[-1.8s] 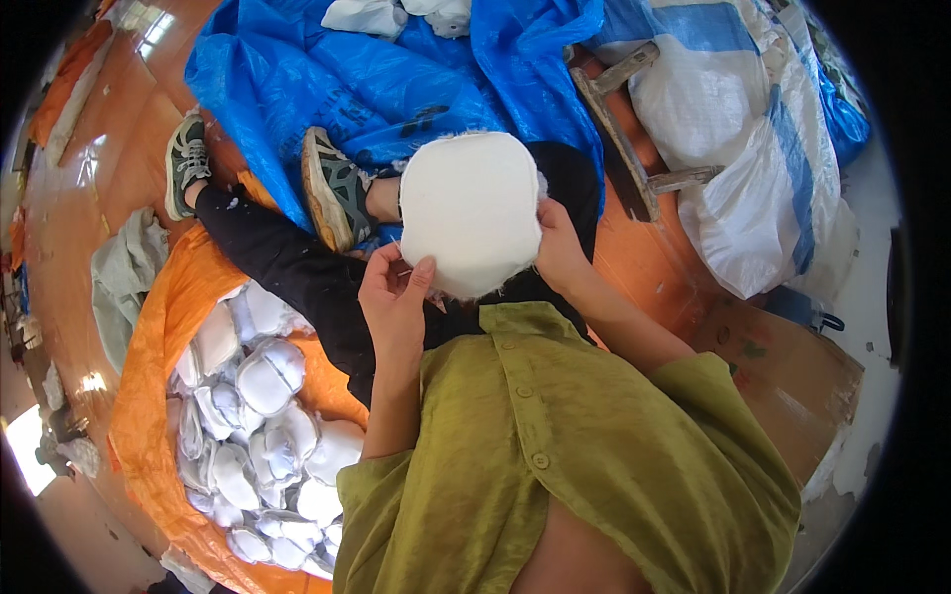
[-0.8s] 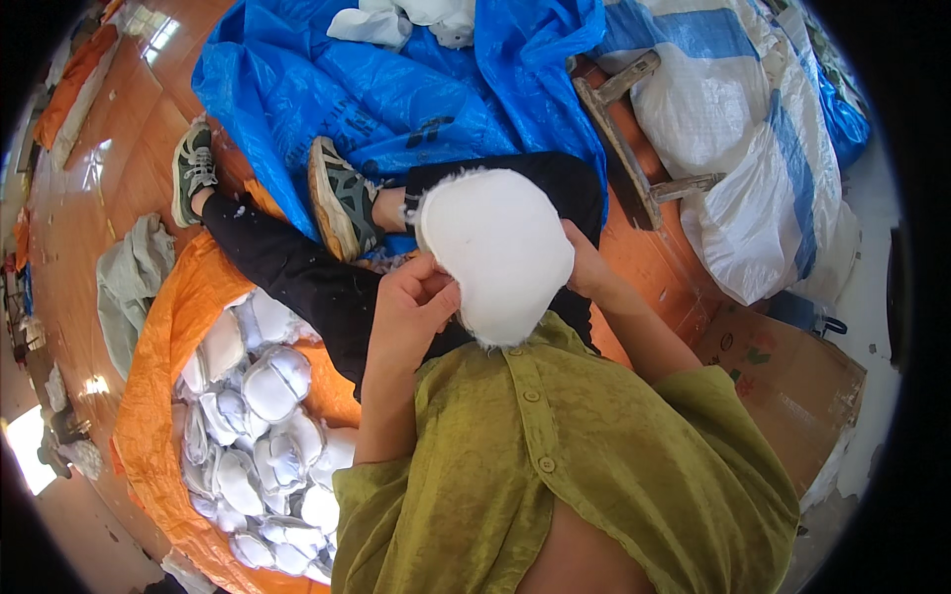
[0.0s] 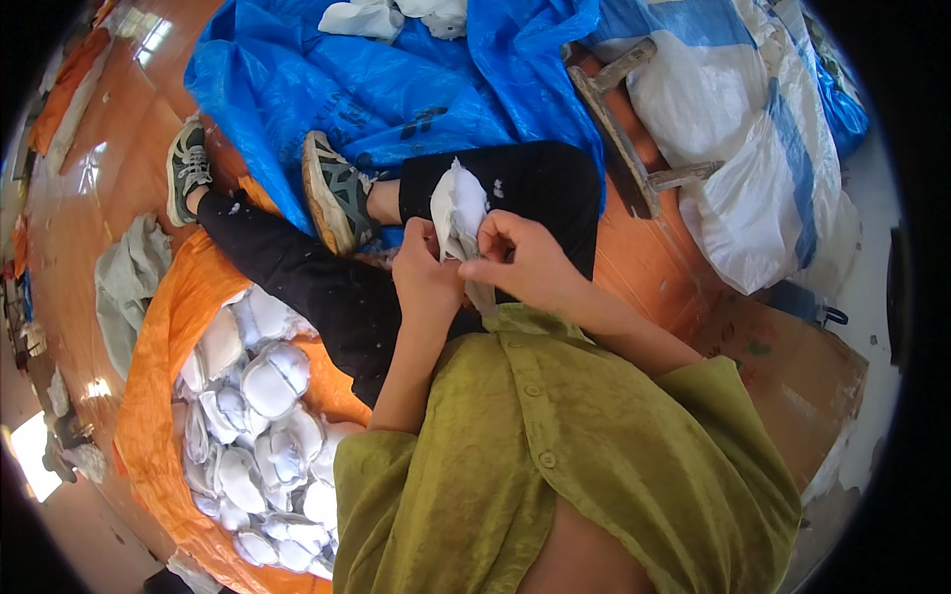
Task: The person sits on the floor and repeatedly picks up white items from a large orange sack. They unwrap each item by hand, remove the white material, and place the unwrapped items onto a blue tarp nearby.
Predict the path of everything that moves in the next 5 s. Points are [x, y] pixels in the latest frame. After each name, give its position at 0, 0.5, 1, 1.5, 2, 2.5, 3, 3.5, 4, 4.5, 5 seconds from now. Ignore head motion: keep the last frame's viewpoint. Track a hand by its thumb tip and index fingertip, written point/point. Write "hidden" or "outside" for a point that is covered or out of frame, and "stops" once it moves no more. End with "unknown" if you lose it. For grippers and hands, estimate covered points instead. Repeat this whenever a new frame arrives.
white and grey plush fabric toy shell: [461, 226] [452, 223] [487, 232] [491, 224] [496, 246] [505, 262] [509, 305] [514, 306] [512, 307] [513, 309] [526, 310]
left hand: [448, 252]/[436, 236] [476, 251]/[459, 241] [472, 256]/[468, 230] [482, 250]/[459, 201] [482, 267]/[466, 239] [492, 285]/[482, 267] [486, 298]/[495, 276] [496, 297]/[499, 267] [495, 293]/[500, 262] [499, 296]/[499, 263] [512, 310]/[502, 285]
right hand: [472, 256]/[488, 253] [481, 252]/[484, 250] [499, 265]/[505, 264] [504, 265]/[502, 259] [506, 271]/[523, 269] [511, 261]/[524, 237] [510, 319]/[513, 298] [520, 275]/[514, 262] [522, 291]/[509, 281] [522, 287]/[515, 280] [546, 298]/[556, 295]

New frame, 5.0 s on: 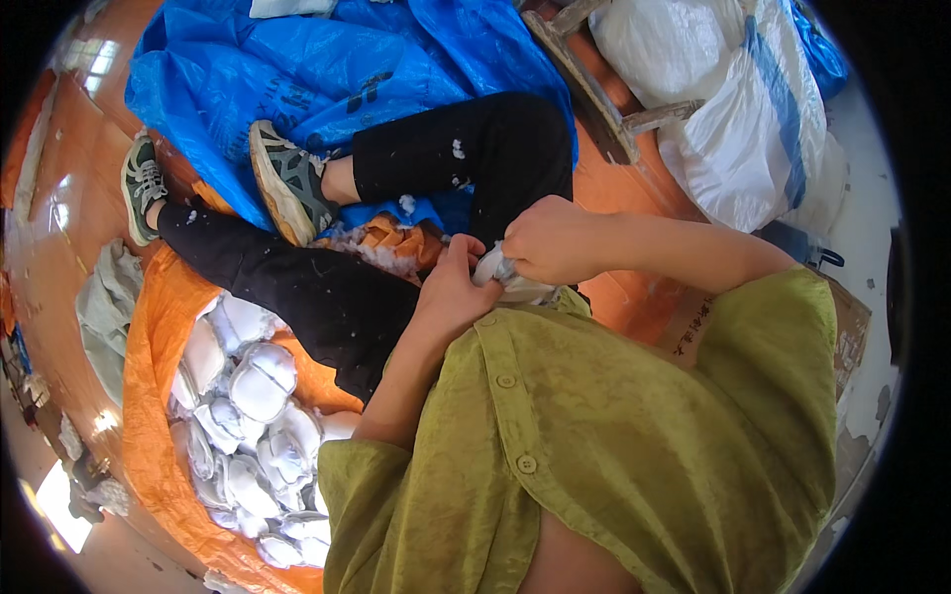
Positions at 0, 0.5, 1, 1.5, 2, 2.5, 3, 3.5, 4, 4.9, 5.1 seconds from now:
white and grey plush fabric toy shell: [504, 276] [514, 268] [503, 277] [501, 279] [494, 288] [492, 276] [488, 271] [482, 275] [492, 273] [506, 282] [502, 280]
left hand: [489, 278]/[476, 252] [476, 252]/[468, 226] [488, 265]/[473, 257] [473, 260]/[472, 251] [478, 281]/[493, 269] [469, 271]/[465, 245] [471, 270]/[468, 240] [459, 270]/[459, 247] [470, 267]/[484, 254] [491, 270]/[493, 256] [491, 261]/[488, 249]
right hand: [524, 262]/[535, 257] [505, 207]/[515, 219] [492, 267]/[511, 245] [493, 248]/[503, 263] [492, 259]/[498, 261] [485, 234]/[492, 233] [482, 227]/[487, 232] [480, 232]/[486, 251] [492, 216]/[496, 240] [493, 256]/[501, 250] [490, 250]/[501, 251]

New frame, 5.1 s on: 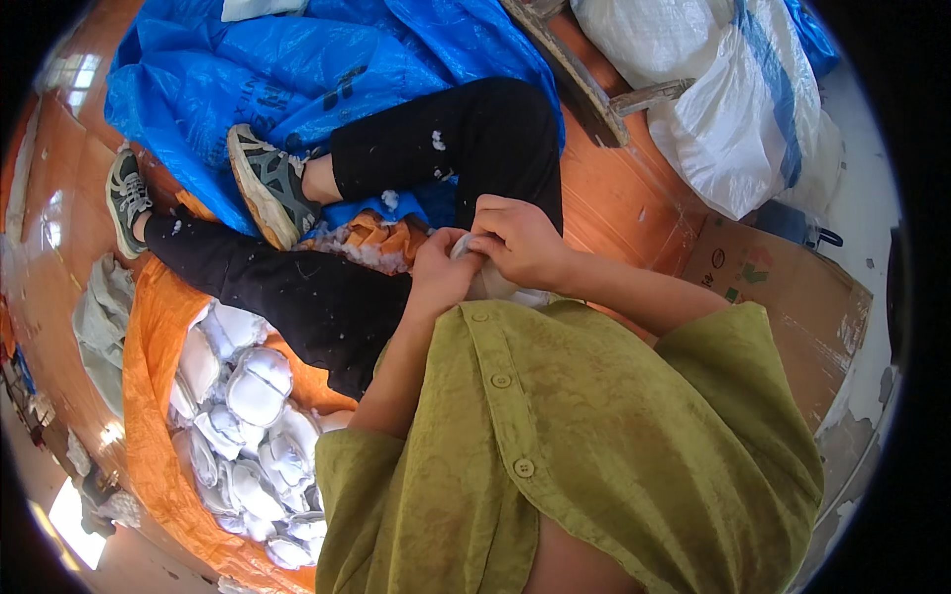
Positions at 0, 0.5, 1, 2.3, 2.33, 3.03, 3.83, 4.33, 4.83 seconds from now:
white and grey plush fabric toy shell: [490, 273] [485, 268] [489, 254] [466, 241] [466, 241] [453, 242] [469, 266] [486, 270] [467, 249]
left hand: [478, 254]/[475, 241] [479, 255]/[466, 229] [468, 254]/[458, 214] [434, 229]/[450, 223] [435, 231]/[450, 222] [423, 230]/[432, 232] [439, 239]/[457, 245] [476, 245]/[467, 258] [455, 234]/[437, 223]
right hand: [475, 244]/[487, 244] [468, 227]/[478, 229] [472, 204]/[476, 216] [460, 248]/[469, 194] [460, 251]/[470, 194] [474, 250]/[468, 178] [495, 270]/[497, 259] [515, 297]/[523, 285] [488, 249]/[519, 247]

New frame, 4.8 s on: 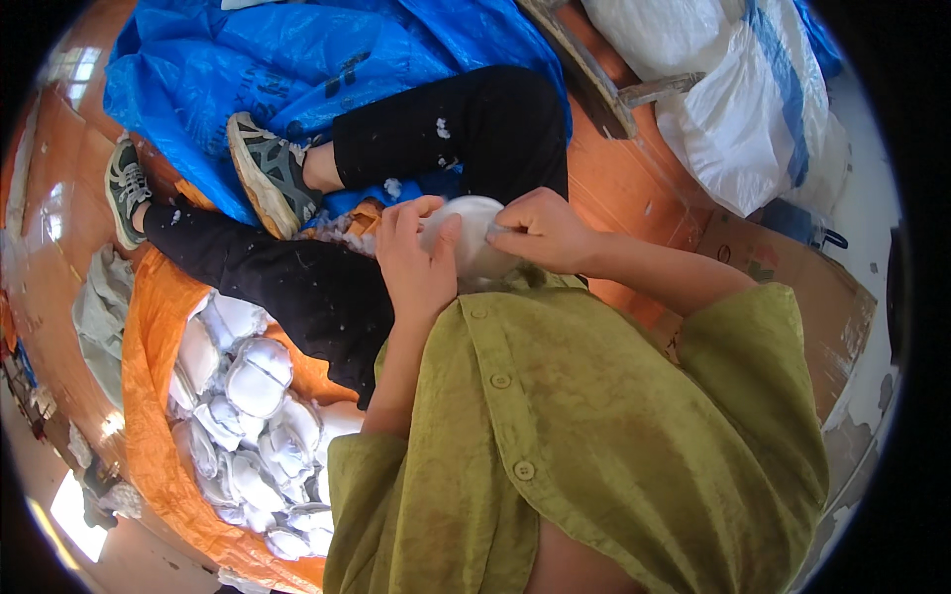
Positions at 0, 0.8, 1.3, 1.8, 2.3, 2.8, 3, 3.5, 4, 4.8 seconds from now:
white and grey plush fabric toy shell: [471, 239] [469, 247] [494, 268] [501, 255] [432, 199] [455, 197] [449, 197] [457, 202] [450, 231] [446, 239]
left hand: [459, 224]/[440, 212] [468, 288]/[487, 252] [464, 258]/[492, 241] [487, 263]/[486, 243] [427, 207]/[401, 194] [446, 209]/[421, 186] [436, 201]/[427, 186] [443, 224]/[418, 196] [447, 249]/[431, 220] [428, 237]/[422, 205]
right hand: [493, 240]/[524, 238] [505, 322]/[524, 308] [514, 326]/[517, 321] [499, 209]/[509, 224] [467, 180]/[463, 184] [470, 192]/[454, 194] [475, 183]/[464, 185] [466, 196]/[455, 166] [474, 214]/[460, 209] [470, 222]/[452, 213]

